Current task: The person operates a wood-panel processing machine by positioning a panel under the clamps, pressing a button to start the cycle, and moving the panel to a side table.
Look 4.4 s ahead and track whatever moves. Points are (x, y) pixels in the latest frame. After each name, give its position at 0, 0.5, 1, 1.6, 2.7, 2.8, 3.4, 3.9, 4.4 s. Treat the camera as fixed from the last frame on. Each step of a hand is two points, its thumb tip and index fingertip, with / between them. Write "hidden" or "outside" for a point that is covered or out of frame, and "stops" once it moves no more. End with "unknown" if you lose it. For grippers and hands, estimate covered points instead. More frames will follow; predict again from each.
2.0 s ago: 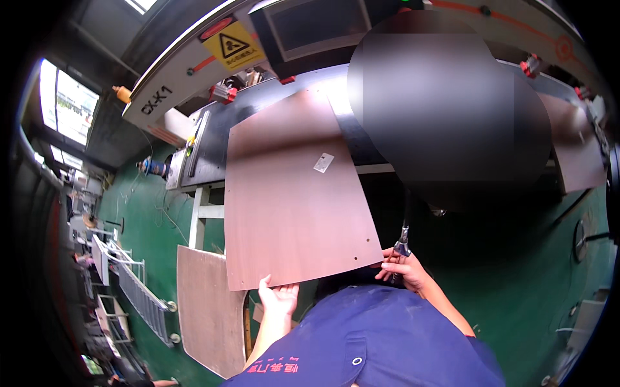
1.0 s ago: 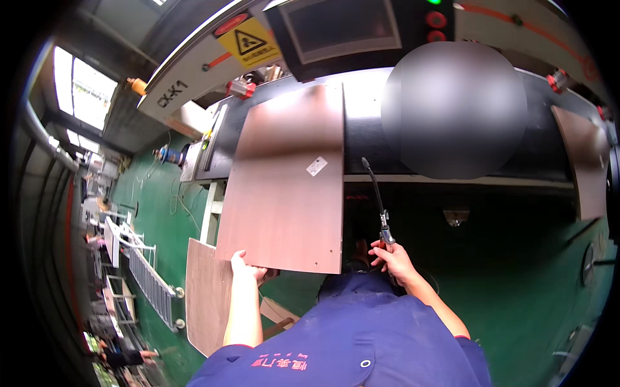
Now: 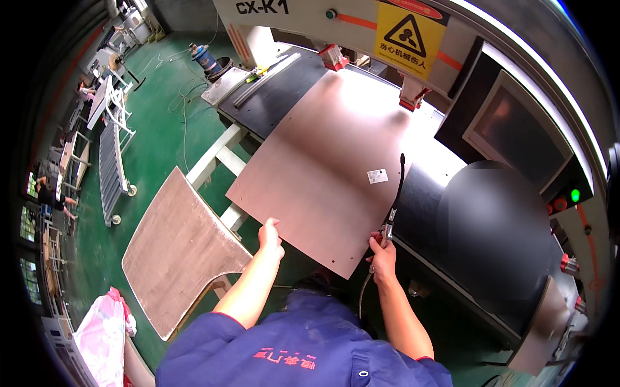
large brown wood panel with white label: (327, 166) (321, 152) (314, 147) (314, 147) (315, 146) (315, 146) (322, 145) stops
air blow gun with long black nozzle and hose: (387, 230) (372, 214) (362, 206) (366, 212) (374, 223) (380, 229) (393, 241) (405, 266) (395, 268)
left hand: (276, 220)/(276, 221) (290, 218)/(280, 218) (290, 220)/(281, 219) (292, 220)/(280, 217) (297, 222)/(269, 216) (295, 221)/(276, 218) (281, 186)/(273, 191) (336, 44)/(321, 19) (329, 44)/(323, 20)
right hand: (372, 238)/(372, 235) (357, 220)/(356, 219) (347, 213)/(346, 213) (352, 215)/(350, 215) (360, 230)/(358, 231) (367, 234)/(364, 235) (379, 246)/(376, 247) (391, 269)/(389, 270) (383, 271)/(381, 272)

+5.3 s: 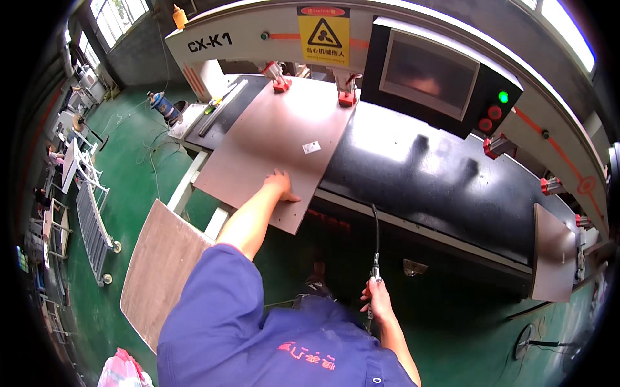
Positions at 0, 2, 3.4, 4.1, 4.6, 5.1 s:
air blow gun with long black nozzle and hose: (375, 276) (368, 279) (360, 258) (357, 176) (338, 172) (321, 182)
right hand: (372, 278)/(366, 285) (366, 283)/(359, 294) (358, 260)/(358, 276) (354, 179)/(364, 189) (335, 177)/(348, 196) (320, 189)/(337, 202)

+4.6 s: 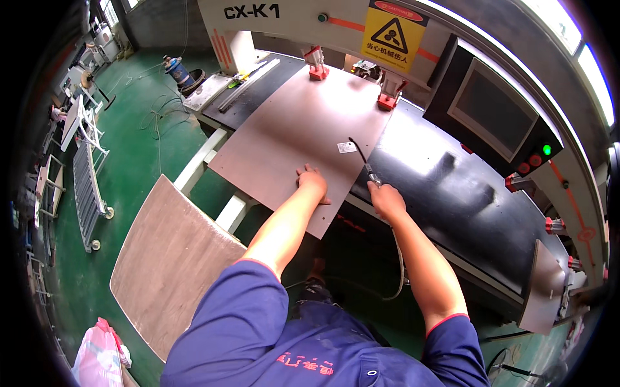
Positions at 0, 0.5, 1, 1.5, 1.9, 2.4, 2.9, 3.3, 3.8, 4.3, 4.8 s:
large brown wood panel with white label: (305, 143) (305, 143) (305, 143) (305, 143) (305, 143) (305, 143) (305, 143) (316, 141) (311, 136) (330, 157) (324, 194)
air blow gun with long black nozzle and hose: (374, 179) (357, 187) (407, 177) (388, 183) (381, 184) (406, 192) (403, 203) (410, 242) (393, 283) (400, 297) (413, 279)
right hand: (370, 183)/(379, 205) (356, 195)/(368, 210) (402, 180)/(402, 202) (384, 188)/(387, 207) (379, 191)/(382, 211) (399, 194)/(399, 216) (399, 206)/(399, 227) (405, 247)/(400, 265) (392, 290)/(384, 304) (397, 300)/(387, 311) (410, 282)/(398, 298)

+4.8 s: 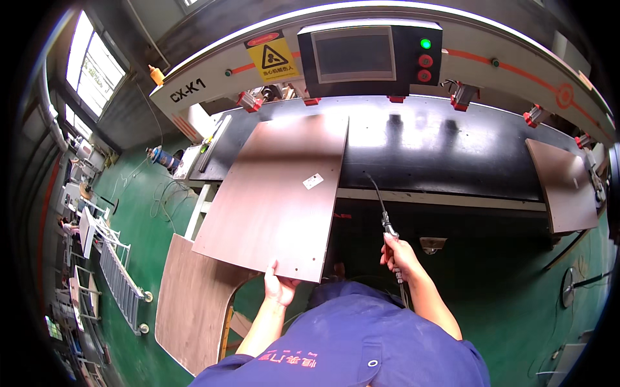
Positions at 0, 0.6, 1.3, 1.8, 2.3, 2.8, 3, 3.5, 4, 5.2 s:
large brown wood panel with white label: (278, 192) (255, 201) (242, 199) (244, 198) (310, 187) (461, 208) (502, 226) (537, 237) (554, 214) (567, 192)
air blow gun with long black nozzle and hose: (389, 229) (395, 214) (335, 184) (321, 197) (388, 249) (471, 311) (498, 323) (526, 325) (557, 298) (576, 240)
left hand: (274, 259)/(287, 253) (223, 266)/(236, 258) (191, 262)/(208, 259) (183, 265)/(194, 266) (208, 220)/(219, 224) (328, 182)/(334, 190) (384, 185)/(386, 193) (456, 192)/(450, 200) (493, 193)/(487, 199) (531, 203)/(520, 202)
right hand: (387, 233)/(385, 252) (395, 209)/(385, 224) (314, 190)/(315, 192) (298, 204)/(304, 204) (359, 246)/(365, 245) (455, 294)/(467, 287) (490, 307)/(500, 300) (523, 308)/(530, 305) (552, 284)/(556, 281) (575, 234)/(574, 238)

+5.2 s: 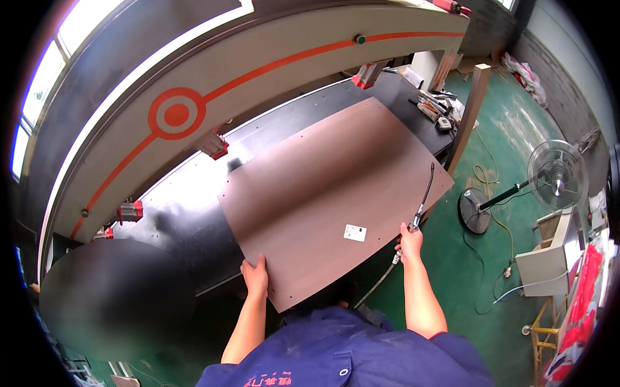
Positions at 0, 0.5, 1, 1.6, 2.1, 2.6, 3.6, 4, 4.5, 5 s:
air blow gun with long black nozzle and hose: (416, 223) (414, 222) (396, 278) (307, 308) (330, 307) (320, 323) (280, 342) (288, 326) hidden hidden
left hand: (261, 257)/(251, 258) (264, 252)/(254, 253) (257, 270)/(259, 268) (246, 321)/(250, 323) outside outside outside (259, 375)/(262, 376) (248, 290)/(257, 289) (258, 256)/(272, 257)
right hand: (402, 224)/(403, 230) (404, 221)/(401, 227) (396, 269)/(387, 274) (336, 304)/(335, 306) (325, 320)/(325, 321) (317, 328)/(315, 328) (272, 340)/(272, 340) (337, 324)/(336, 322) (417, 302)/(414, 300) (459, 182)/(458, 182)

